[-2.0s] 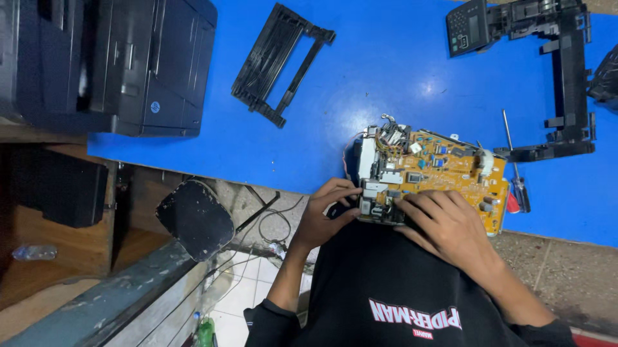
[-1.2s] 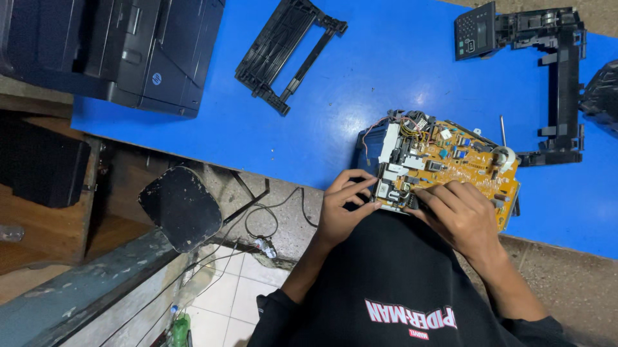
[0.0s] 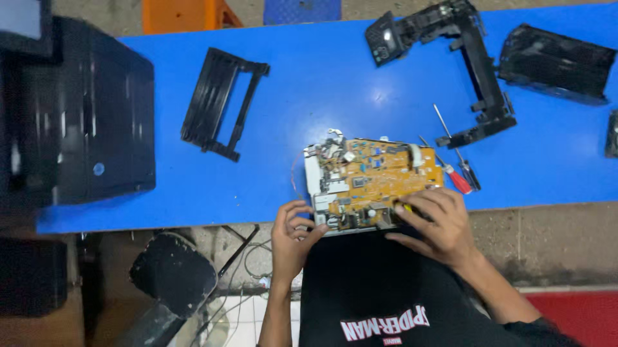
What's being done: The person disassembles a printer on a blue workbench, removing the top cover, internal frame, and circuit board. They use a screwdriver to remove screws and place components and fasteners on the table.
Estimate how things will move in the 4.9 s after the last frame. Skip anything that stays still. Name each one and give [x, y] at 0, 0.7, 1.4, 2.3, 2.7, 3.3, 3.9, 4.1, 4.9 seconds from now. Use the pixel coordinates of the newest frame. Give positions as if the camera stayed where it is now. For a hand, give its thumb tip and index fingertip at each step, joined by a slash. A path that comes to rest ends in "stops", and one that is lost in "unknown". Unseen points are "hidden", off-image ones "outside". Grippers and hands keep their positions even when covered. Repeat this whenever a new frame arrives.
printer chassis with orange circuit board: [372, 186] [375, 184] [380, 185] [382, 186] [381, 184] [378, 181] [379, 180] [379, 179] [387, 180]
left hand: [326, 228]/[305, 202] [336, 227]/[317, 187] [337, 232]/[327, 188] [334, 224]/[331, 189] [328, 225]/[329, 186] [331, 223]/[332, 183] [329, 225]/[330, 183] [327, 224]/[329, 182] [330, 223]/[336, 180]
right hand: [392, 231]/[398, 204] [438, 209]/[432, 175] [441, 202]/[435, 174] [437, 178]/[430, 164] [435, 185]/[429, 166] [437, 200]/[428, 163] [443, 216]/[433, 162] [438, 217]/[433, 161] [441, 224]/[446, 161]

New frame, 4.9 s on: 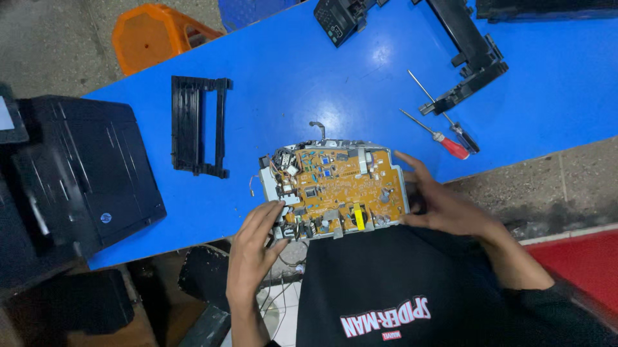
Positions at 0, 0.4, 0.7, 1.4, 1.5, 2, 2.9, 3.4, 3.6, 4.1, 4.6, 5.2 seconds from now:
printer chassis with orange circuit board: [334, 190] [334, 192] [333, 192] [333, 190] [332, 193] [326, 191] [329, 189] [330, 194] [328, 196] [323, 191] [320, 191] [315, 190]
left hand: [286, 244]/[280, 203] [285, 246]/[282, 206] [282, 246]/[279, 205] [292, 246]/[273, 204] [286, 224]/[262, 199] [310, 209]/[312, 186] [304, 210]/[313, 188] [318, 213]/[312, 191] [317, 217]/[310, 199] [279, 219]/[261, 204] [281, 217]/[275, 206] [287, 222]/[265, 203]
right hand: [400, 222]/[395, 155] [398, 218]/[392, 166] [402, 212]/[390, 169] [403, 204]/[396, 159] [392, 190]/[391, 142] [352, 185]/[344, 154] [356, 184]/[348, 152] [361, 192]/[348, 155] [363, 197]/[353, 161] [363, 188]/[349, 156] [316, 203]/[318, 189] [320, 200]/[319, 186]

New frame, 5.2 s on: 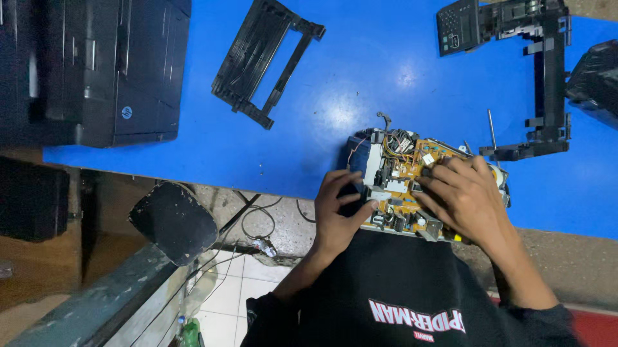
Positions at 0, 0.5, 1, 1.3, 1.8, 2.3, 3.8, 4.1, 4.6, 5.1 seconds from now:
printer chassis with orange circuit board: [425, 185] [425, 184] [413, 176] [407, 173] [409, 173] [425, 192] [420, 195] [389, 195] [396, 188] [408, 193]
left hand: [373, 204]/[359, 176] [377, 232]/[374, 192] [371, 231]/[378, 197] [367, 229]/[373, 195] [368, 232]/[372, 196] [369, 229]/[365, 196] [374, 228]/[358, 180] [404, 239]/[343, 192] [441, 248]/[458, 232] [449, 248]/[460, 233]
right hand: [419, 197]/[426, 183] [379, 229]/[382, 184] [381, 224]/[386, 188] [380, 221]/[382, 185] [375, 221]/[376, 185] [421, 239]/[447, 205] [482, 248]/[514, 222] [476, 233]/[481, 208] [472, 233]/[477, 202] [506, 213]/[510, 194]

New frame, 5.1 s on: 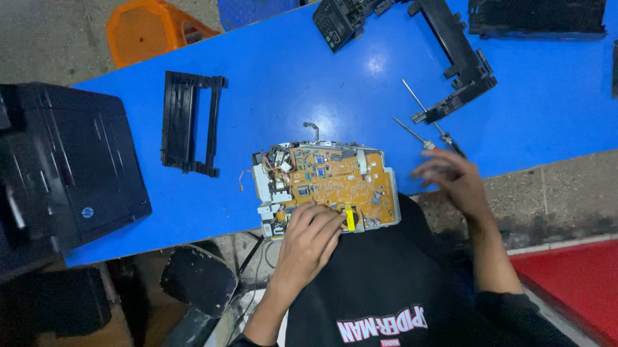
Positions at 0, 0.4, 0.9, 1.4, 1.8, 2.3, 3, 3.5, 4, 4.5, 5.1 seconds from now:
printer chassis with orange circuit board: [327, 188] [326, 186] [361, 165] stops
left hand: [340, 230]/[341, 215] [349, 234]/[342, 216] [471, 262]/[475, 247] [420, 247]/[420, 236] [384, 275]/[384, 264] [395, 314]/[394, 300] [374, 231]/[366, 233] [372, 235]/[366, 236] [369, 232]/[367, 230] stops
right hand: [426, 172]/[424, 153] [449, 154]/[459, 142] [431, 158]/[434, 148] [440, 167]/[441, 154] [438, 189]/[447, 191] [423, 158]/[411, 157] [415, 223]/[411, 225] [396, 235]/[397, 227] [399, 215]/[392, 210] [379, 228]/[374, 221] [398, 214]/[402, 213]

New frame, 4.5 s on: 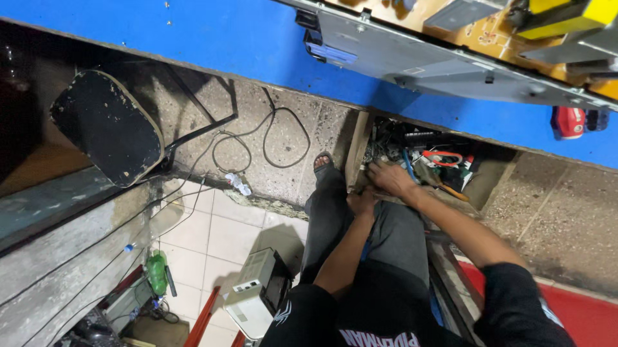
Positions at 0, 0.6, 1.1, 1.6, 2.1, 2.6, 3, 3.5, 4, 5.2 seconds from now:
red-handled screwdriver: [568, 121] [568, 121] [568, 121] [568, 121] [568, 121] [568, 121] [568, 121] [568, 121] [568, 121] outside
wooden tool drawer: [430, 166] [433, 163] [428, 165] [426, 162] [419, 163] [433, 170] [422, 176] [444, 175] hidden hidden
handful of small screws: [382, 149] [382, 149] [382, 149] [369, 145] [365, 159] [375, 166] [414, 175] [592, 202] outside outside
left hand: [372, 179]/[363, 171] [373, 171]/[371, 171] [369, 172]/[367, 171] [369, 172]/[366, 169] [364, 169]/[356, 164] [374, 182]/[366, 178] [376, 182]/[368, 179] [400, 172]/[394, 172] [379, 151]/[370, 150] [617, 106]/[617, 101]
right hand: [375, 183]/[373, 173] [402, 179]/[407, 179] [367, 169]/[374, 163] [362, 166]/[386, 140] [367, 169]/[361, 151] [359, 150]/[357, 159] [405, 151]/[413, 171] [614, 176]/[594, 196] outside outside

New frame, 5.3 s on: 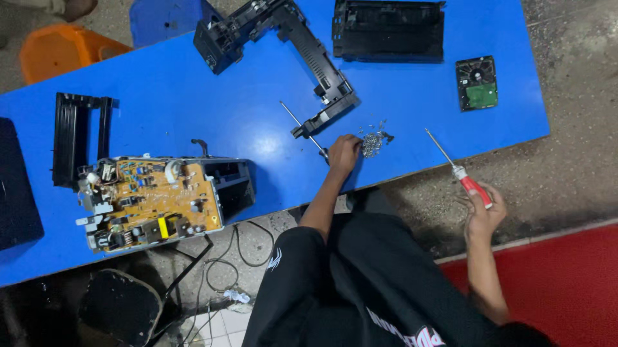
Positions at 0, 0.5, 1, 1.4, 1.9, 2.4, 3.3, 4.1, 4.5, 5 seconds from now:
red-handled screwdriver: [462, 174] [454, 146] [447, 140] [427, 136] [367, 190] [265, 232] [407, 201] [348, 181] [346, 182] [279, 210]
single small screw: hidden hidden hidden [364, 159] [298, 233] [203, 242] hidden [289, 179] [284, 183] [232, 211]
left hand: [360, 146]/[362, 141] [363, 145]/[360, 142] [367, 136]/[356, 139] [361, 156]/[362, 157] [284, 225]/[285, 218] [193, 243]/[199, 237] [327, 168]/[325, 166] [281, 181]/[282, 173] [275, 184]/[278, 177] [222, 233]/[210, 212]
right hand: [474, 191]/[481, 184] [467, 159]/[471, 149] [461, 147]/[462, 138] [445, 134]/[445, 127] [405, 169]/[406, 143] [307, 219]/[319, 190] [446, 220]/[467, 205] [383, 178]/[394, 166] [384, 183]/[398, 167] [323, 211]/[350, 182]

